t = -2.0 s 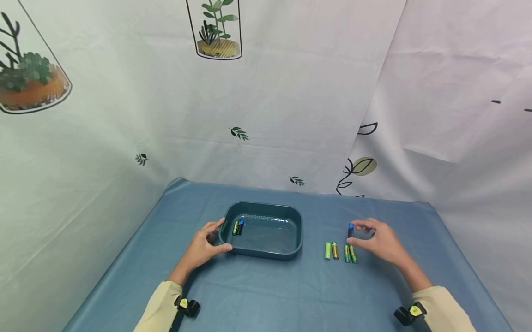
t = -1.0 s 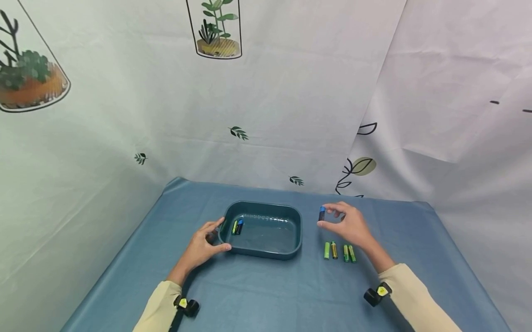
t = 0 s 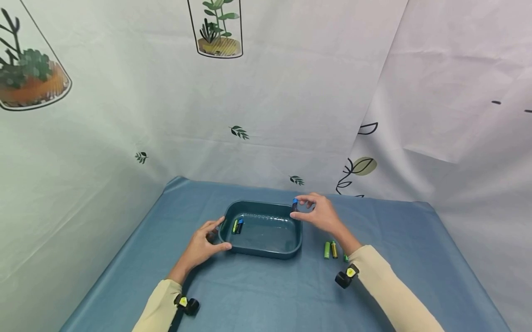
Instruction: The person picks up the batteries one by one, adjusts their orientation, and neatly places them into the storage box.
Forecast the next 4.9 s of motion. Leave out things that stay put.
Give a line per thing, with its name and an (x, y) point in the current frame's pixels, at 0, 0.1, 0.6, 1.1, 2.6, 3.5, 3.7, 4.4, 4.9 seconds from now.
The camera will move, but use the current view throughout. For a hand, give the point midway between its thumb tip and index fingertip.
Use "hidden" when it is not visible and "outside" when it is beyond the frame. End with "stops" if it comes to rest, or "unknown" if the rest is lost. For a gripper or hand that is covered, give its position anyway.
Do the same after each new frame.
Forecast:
blue and black battery: (294, 206) (291, 206) (281, 206) (275, 207) (256, 211) (247, 216) (246, 217) (244, 221) (243, 223)
right hand: (290, 208) (286, 208) (276, 209) (269, 209) (250, 214) (241, 219) (239, 220) (238, 223) (237, 226)

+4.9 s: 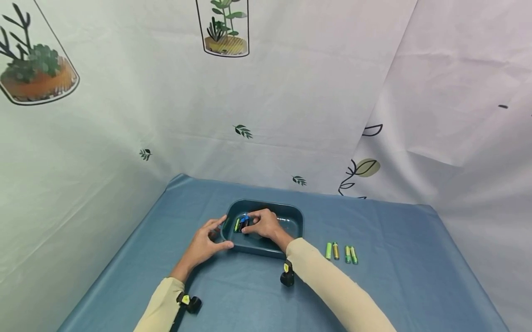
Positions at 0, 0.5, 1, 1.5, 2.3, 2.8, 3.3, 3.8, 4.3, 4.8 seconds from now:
right hand: (239, 225) (240, 226) (239, 227) (238, 227) (256, 215) (311, 216) (346, 236) (354, 247) (352, 253) (350, 255)

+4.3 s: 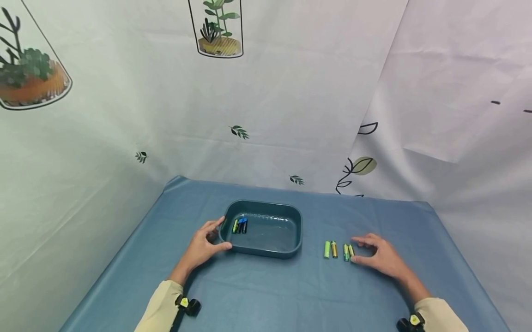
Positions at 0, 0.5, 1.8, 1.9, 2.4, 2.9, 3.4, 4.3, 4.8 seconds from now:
green and yellow battery: (352, 252) (351, 252) (354, 243) (353, 241) (341, 226) (327, 219) (313, 212) (285, 210) (275, 209)
right hand: (350, 251) (348, 254) (351, 248) (350, 245) (338, 230) (323, 223) (309, 215) (280, 213) (271, 212)

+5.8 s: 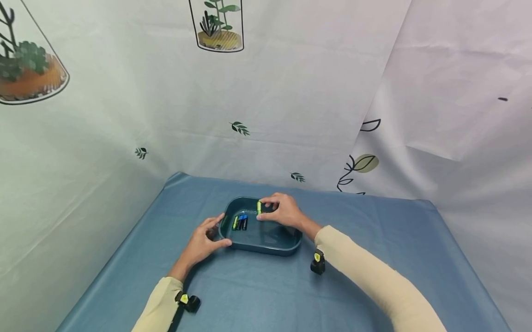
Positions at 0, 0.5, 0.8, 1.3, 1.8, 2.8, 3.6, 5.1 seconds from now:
green and yellow battery: (259, 208) (253, 210) (251, 212) (249, 218) (249, 220) (249, 223) stops
right hand: (255, 211) (248, 214) (245, 216) (244, 221) (243, 222) (242, 226) (248, 213) (346, 246)

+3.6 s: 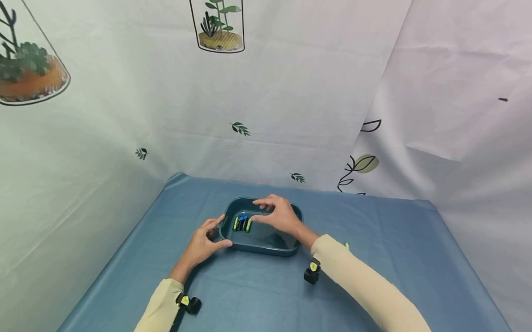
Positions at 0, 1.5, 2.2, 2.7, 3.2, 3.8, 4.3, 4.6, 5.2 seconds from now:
green and yellow battery: (347, 246) (347, 246) (347, 246) (347, 250) (348, 250) (351, 247) (352, 240) (348, 232) (333, 219)
right hand: (248, 213) (347, 246) (345, 251) (345, 253) (345, 254) (349, 252) (350, 244) (346, 237) (330, 223)

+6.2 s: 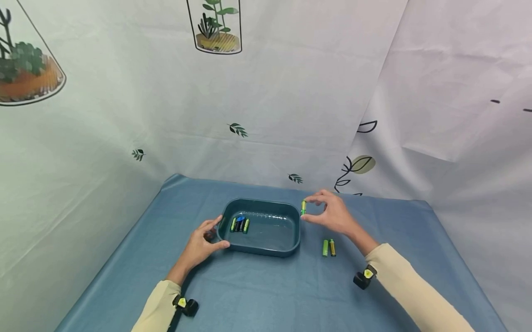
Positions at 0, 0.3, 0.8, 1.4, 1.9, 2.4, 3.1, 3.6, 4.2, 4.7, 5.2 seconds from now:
green and yellow battery: (303, 208) (296, 206) (284, 206) (274, 207) (263, 209) (258, 209) (251, 212) (250, 216) (250, 221) stops
right hand: (300, 212) (291, 210) (280, 209) (269, 209) (258, 210) (254, 211) (245, 215) (244, 219) (244, 223) stops

